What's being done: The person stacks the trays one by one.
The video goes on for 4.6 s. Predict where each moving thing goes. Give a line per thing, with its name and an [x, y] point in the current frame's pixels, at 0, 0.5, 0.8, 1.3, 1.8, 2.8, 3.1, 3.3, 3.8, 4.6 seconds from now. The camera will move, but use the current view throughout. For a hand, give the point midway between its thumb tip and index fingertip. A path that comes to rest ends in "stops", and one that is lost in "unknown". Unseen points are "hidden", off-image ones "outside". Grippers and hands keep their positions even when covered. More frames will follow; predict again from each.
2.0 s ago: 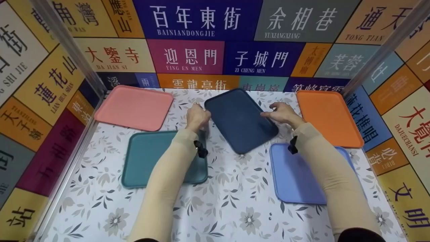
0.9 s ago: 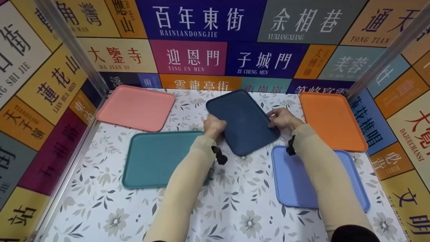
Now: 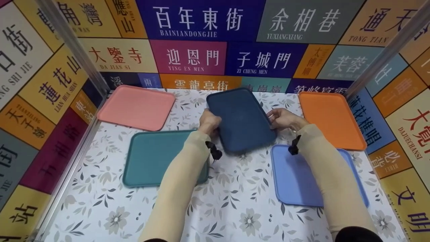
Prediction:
dark navy tray: [241, 121] [237, 118] [236, 117] [237, 117] [236, 117] [240, 112] stops
left hand: [217, 112] [214, 107] [214, 107] [214, 107] [215, 108] [205, 111] [193, 116] [185, 119] [161, 128] [131, 142]
right hand: [272, 120] [268, 123] [266, 125] [266, 127] unknown

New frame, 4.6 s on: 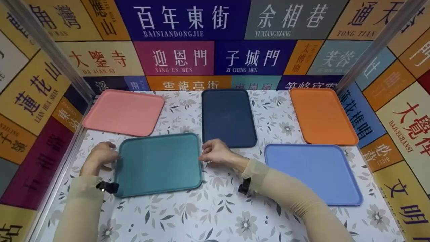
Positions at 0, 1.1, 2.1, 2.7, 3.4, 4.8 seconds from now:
teal green tray: [159, 165] [157, 165] [171, 149] [186, 137] [202, 124] [206, 108]
left hand: [120, 149] [122, 150] [137, 135] [151, 127] [167, 119] [174, 114]
right hand: [204, 151] [202, 155] [216, 139] [228, 124] [243, 112] [244, 109]

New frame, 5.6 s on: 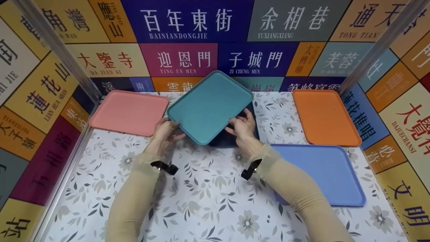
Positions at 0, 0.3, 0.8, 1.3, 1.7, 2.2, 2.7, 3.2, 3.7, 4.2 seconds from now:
teal green tray: [211, 108] [211, 110] [207, 119] [211, 120] [216, 112] [228, 110] [232, 114] [231, 115] stops
left hand: [181, 117] [176, 114] [180, 109] [186, 111] [194, 107] [205, 107] [211, 114] [210, 116] stops
right hand: [241, 111] [243, 110] [241, 112] [244, 110] [250, 103] [255, 100] [259, 104] [259, 106] [257, 108] [259, 110]

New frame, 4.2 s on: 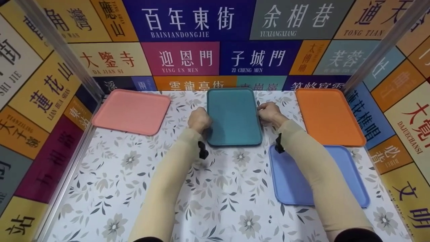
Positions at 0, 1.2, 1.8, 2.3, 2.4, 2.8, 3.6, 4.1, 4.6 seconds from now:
light blue tray: [318, 175] [318, 175] [318, 175] [318, 175] [318, 175] [318, 175] [317, 175] [317, 172] [310, 157]
left hand: [212, 117] [250, 119] [266, 137] [272, 148] [272, 149] [274, 153] [277, 158] [278, 153] [269, 136]
right hand: [261, 109] [285, 116] [304, 126] [325, 135] [330, 138] [347, 148] [354, 156] [356, 156] [349, 145]

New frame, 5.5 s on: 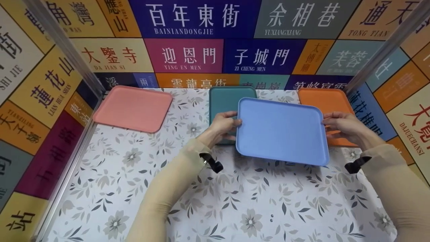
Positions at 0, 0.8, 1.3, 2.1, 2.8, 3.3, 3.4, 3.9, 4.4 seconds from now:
light blue tray: [282, 131] [267, 113] [260, 107] [260, 102] [258, 103] [249, 111] [247, 113] [243, 115] [244, 110]
left hand: [245, 114] [228, 108] [224, 107] [227, 107] [226, 107] [221, 101] [221, 102] stops
right hand: [323, 117] [309, 111] [304, 109] [286, 113] [287, 114] [282, 116] [281, 117] [277, 113] [275, 104]

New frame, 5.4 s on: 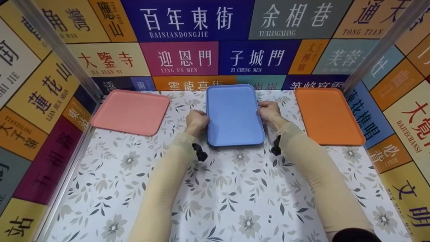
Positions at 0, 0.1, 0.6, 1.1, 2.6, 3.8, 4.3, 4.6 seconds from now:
left hand: [211, 115] [211, 116] [210, 116] [204, 114] [102, 111] [96, 119] unknown
right hand: [261, 106] [261, 106] [260, 107] [258, 104] [180, 108] [165, 121] stops

